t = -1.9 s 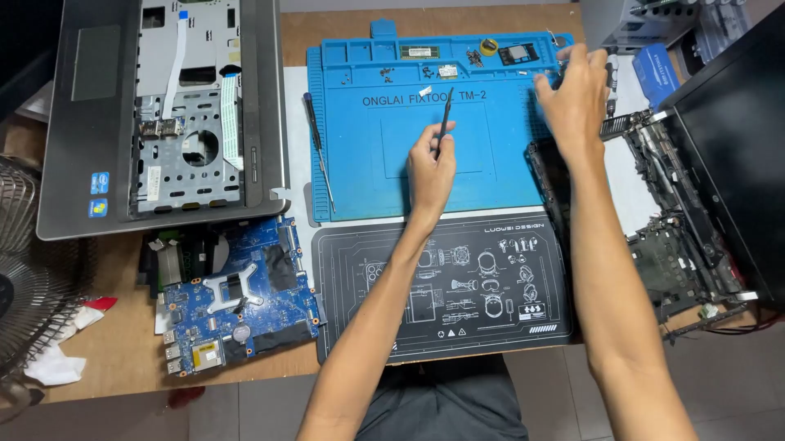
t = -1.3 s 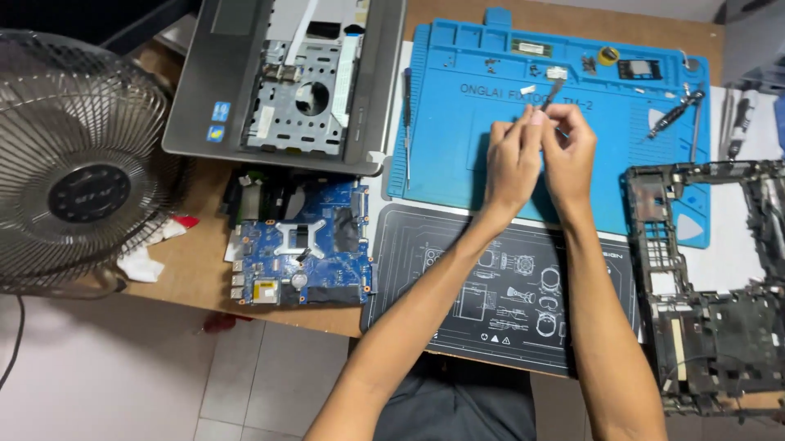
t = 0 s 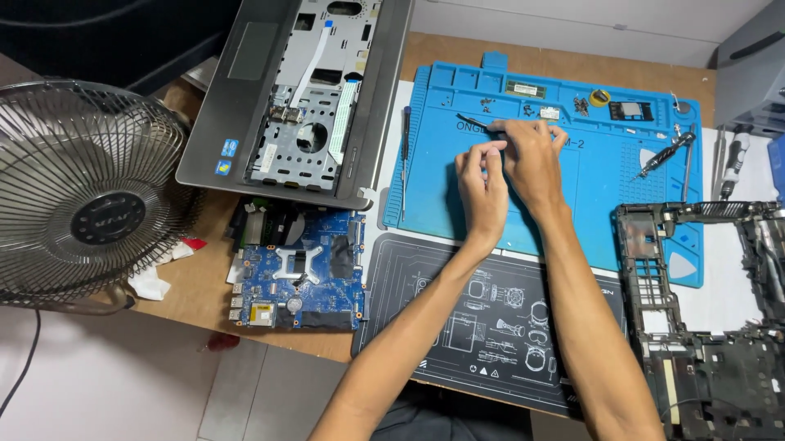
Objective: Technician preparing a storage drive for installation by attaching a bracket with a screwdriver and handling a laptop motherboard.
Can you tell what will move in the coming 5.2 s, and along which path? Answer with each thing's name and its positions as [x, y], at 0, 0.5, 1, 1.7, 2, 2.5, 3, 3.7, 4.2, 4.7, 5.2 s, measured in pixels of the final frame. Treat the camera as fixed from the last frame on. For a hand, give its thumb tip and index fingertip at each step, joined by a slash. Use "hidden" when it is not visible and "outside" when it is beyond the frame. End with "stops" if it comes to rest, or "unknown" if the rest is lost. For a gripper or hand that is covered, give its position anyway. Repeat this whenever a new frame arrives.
thin black strip-shaped laptop part: [487, 127] [490, 128] [535, 95] [540, 98] stops
blue laptop motherboard: [300, 274] [300, 274] [300, 274] [300, 274] [300, 274] [300, 274] [301, 274] [264, 325] [243, 327] [240, 324] [235, 326]
black SSD with green label: [256, 227] [256, 227] [256, 227] [256, 227] [256, 227] [256, 227] [256, 227] [256, 227] [256, 227] [281, 229] [283, 226]
left hand: [494, 151]/[505, 146] [497, 155]/[506, 152] [493, 155]/[508, 148] [490, 157]/[499, 152] [470, 225]/[458, 193] [352, 362]/[355, 346] [296, 337]/[296, 351] [234, 382]/[241, 382] [220, 389]/[226, 387] [213, 386]/[222, 370] [210, 388]/[217, 366]
right hand: [505, 141]/[490, 132] [510, 142]/[506, 125] [557, 106]/[542, 99] [519, 114]/[506, 109] [465, 148]/[445, 140] [350, 235]/[350, 231] [358, 235]/[357, 219] [334, 247]/[326, 234] [286, 237]/[267, 210] [302, 286]/[291, 231] [320, 269]/[289, 234]

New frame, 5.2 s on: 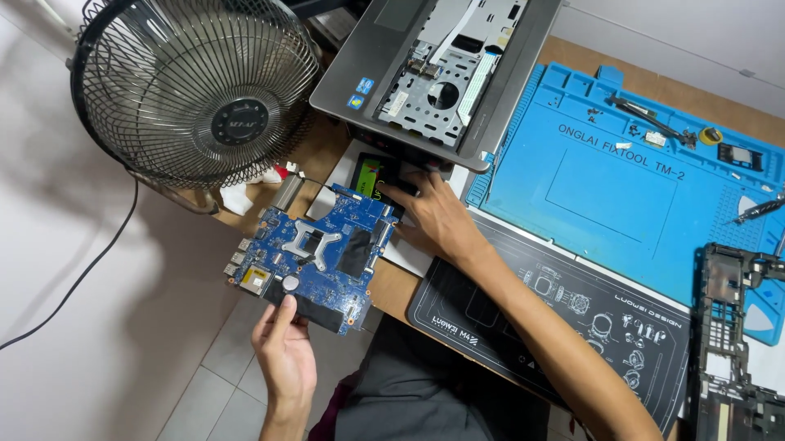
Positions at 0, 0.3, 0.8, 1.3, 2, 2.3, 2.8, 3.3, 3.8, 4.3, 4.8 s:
blue laptop motherboard: [312, 255] [316, 253] [349, 231] [363, 219] stops
black SSD with green label: [374, 176] [394, 188] [475, 216] [498, 219] [499, 219] [496, 233] [629, 132] [645, 134] [660, 143] [646, 147] [646, 149]
black and silver drive bracket: hidden hidden [464, 244] [477, 240] [472, 238] [470, 248] [596, 130] [614, 118] [596, 132] stops
left hand: [290, 299]/[295, 283] [295, 296]/[300, 292] [327, 267]/[323, 271] [347, 256]/[350, 248] [375, 290]/[346, 257] [434, 319]/[408, 272] [586, 159]/[559, 122] [632, 109]/[613, 112] [588, 107]/[600, 116] [579, 99]/[607, 109] [585, 103]/[615, 126]
right hand: [399, 225]/[384, 183] [411, 243]/[406, 197] [490, 260]/[486, 215] [508, 267]/[513, 224] [491, 245]/[526, 220] [495, 253]/[504, 243] [623, 143]/[636, 129] [644, 135]/[649, 131] [681, 142]/[665, 140] [665, 148]/[655, 144] [663, 151]/[660, 142]

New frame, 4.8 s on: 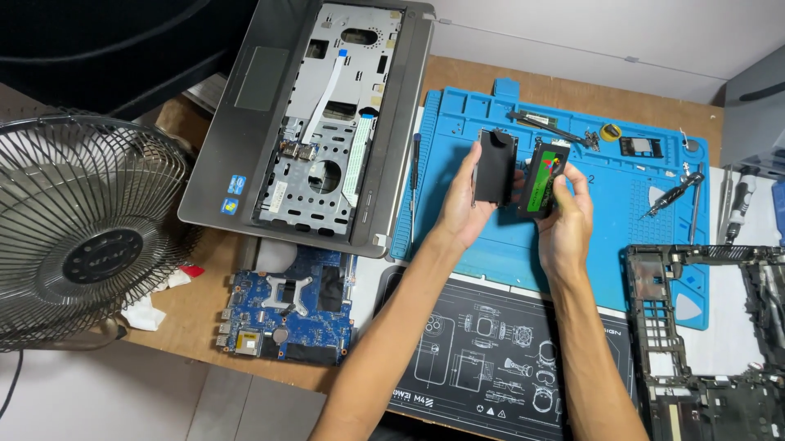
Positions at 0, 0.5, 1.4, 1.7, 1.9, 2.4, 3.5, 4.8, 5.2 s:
black SSD with green label: [545, 179] [548, 175] [536, 173] [528, 171] [521, 172] [512, 178] [519, 177] [509, 190] [510, 182]
left hand: [477, 142]/[512, 156] [480, 139]/[509, 154] [499, 145]/[523, 141] [501, 151]/[520, 139] [489, 146]/[509, 134] [500, 154]/[504, 125] [511, 159]/[512, 127] [515, 166]/[510, 139] [527, 166]/[527, 155]
right hand: [561, 178]/[557, 165] [524, 180]/[558, 154] [521, 185]/[549, 156] [511, 181]/[537, 153] [506, 182]/[530, 150] [498, 189]/[522, 158] [504, 184]/[529, 153] [488, 203]/[517, 164] [492, 198]/[516, 159]

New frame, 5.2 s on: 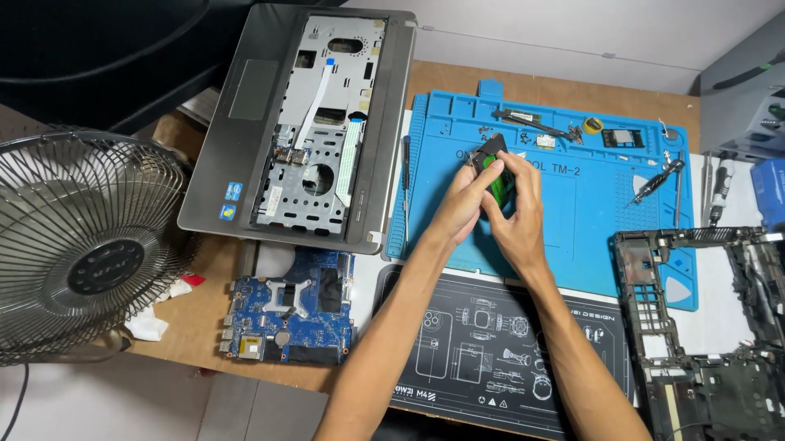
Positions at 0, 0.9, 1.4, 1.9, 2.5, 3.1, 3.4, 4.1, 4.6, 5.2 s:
black SSD with green label: [495, 175] [495, 178] [485, 168] [482, 171] [472, 179] [475, 176] [474, 175] [471, 175] stops
black and silver drive bracket: [487, 154] [486, 156] [480, 161] [479, 164] [468, 172] stops
left hand: [510, 158]/[510, 148] [492, 154]/[503, 160] [475, 141]/[488, 141] [504, 161]/[493, 147] [497, 159]/[488, 145] [483, 152]/[482, 145] [480, 154]/[482, 147] [477, 155]/[480, 148] [485, 153]/[480, 149] [486, 150]/[471, 154]
right hand: [480, 191]/[500, 153] [476, 191]/[498, 154] [516, 169]/[511, 156] [513, 174]/[504, 174] [501, 179]/[496, 184] [507, 179]/[498, 175] [504, 181]/[498, 175] [500, 181]/[496, 175] [502, 182]/[498, 181] [534, 158]/[539, 164]

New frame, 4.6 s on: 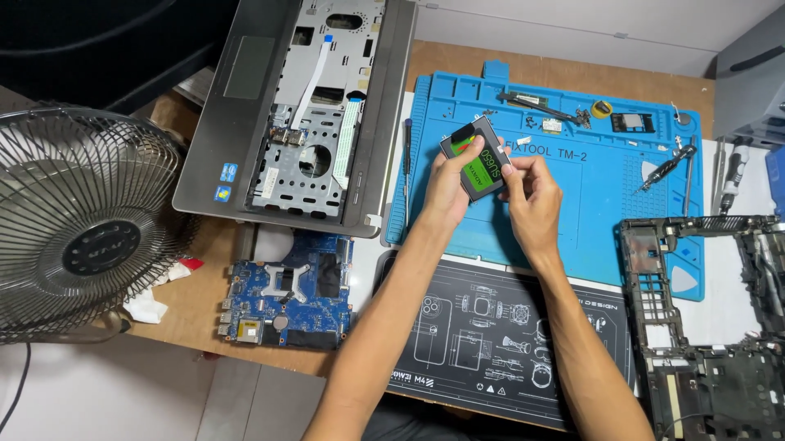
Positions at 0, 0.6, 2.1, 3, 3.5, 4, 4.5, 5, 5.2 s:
black SSD with green label: [476, 159] [470, 164] [485, 166] [497, 186] [491, 193] stops
black and silver drive bracket: [472, 153] [440, 167] [493, 159] [497, 178] [494, 192] stops
black and silver precision screwdriver: [666, 168] [666, 168] [685, 126] [543, 96] [497, 116] [480, 122] stops
left hand: [491, 136]/[486, 133] [492, 132]/[477, 137] [486, 144]/[467, 147] [508, 159]/[488, 141] [479, 153]/[467, 128] [465, 149]/[456, 127] [466, 144]/[463, 128] stops
right hand: [509, 166]/[504, 165] [542, 142]/[547, 148] [674, 147]/[684, 129] [527, 101]/[535, 97] [486, 118]/[486, 106] [477, 127]/[472, 113] [477, 131]/[474, 114] [478, 135]/[483, 123] [475, 137]/[481, 127]

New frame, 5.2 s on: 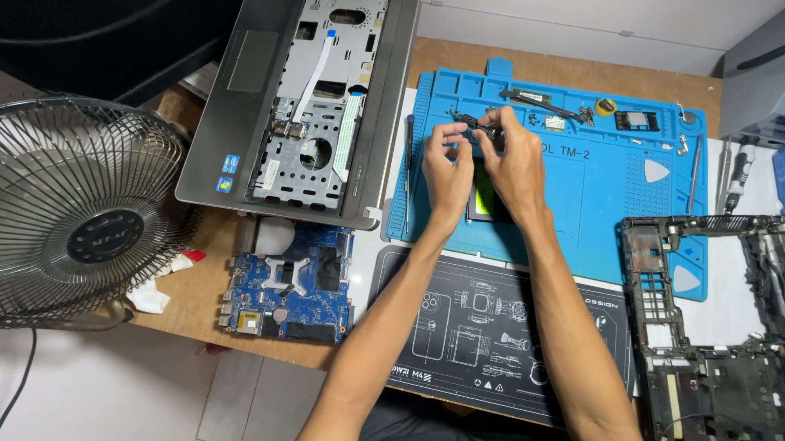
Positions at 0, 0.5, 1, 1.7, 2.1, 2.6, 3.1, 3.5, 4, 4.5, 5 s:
black and silver precision screwdriver: [477, 124] [510, 113] [522, 117] [539, 114] [534, 117] [532, 120] [533, 123] [534, 121] [534, 122] [533, 121] [533, 112]
left hand: [462, 142]/[466, 127] [462, 136]/[462, 123] [471, 128]/[476, 126] [458, 149]/[449, 137] [468, 143]/[461, 147] [486, 138]/[476, 148] [492, 138]/[482, 138] [489, 137]/[485, 137] [486, 137]/[482, 139] [483, 137]/[478, 139] [491, 140]/[485, 142]
right hand: [475, 135]/[482, 126] [528, 102]/[525, 104] [542, 99]/[536, 109] [565, 98]/[558, 108] [557, 100]/[552, 113] [557, 99]/[551, 113] [559, 96]/[550, 112] [562, 97]/[551, 113] [559, 97]/[550, 113] [554, 98]/[547, 114] [534, 109]/[536, 102]

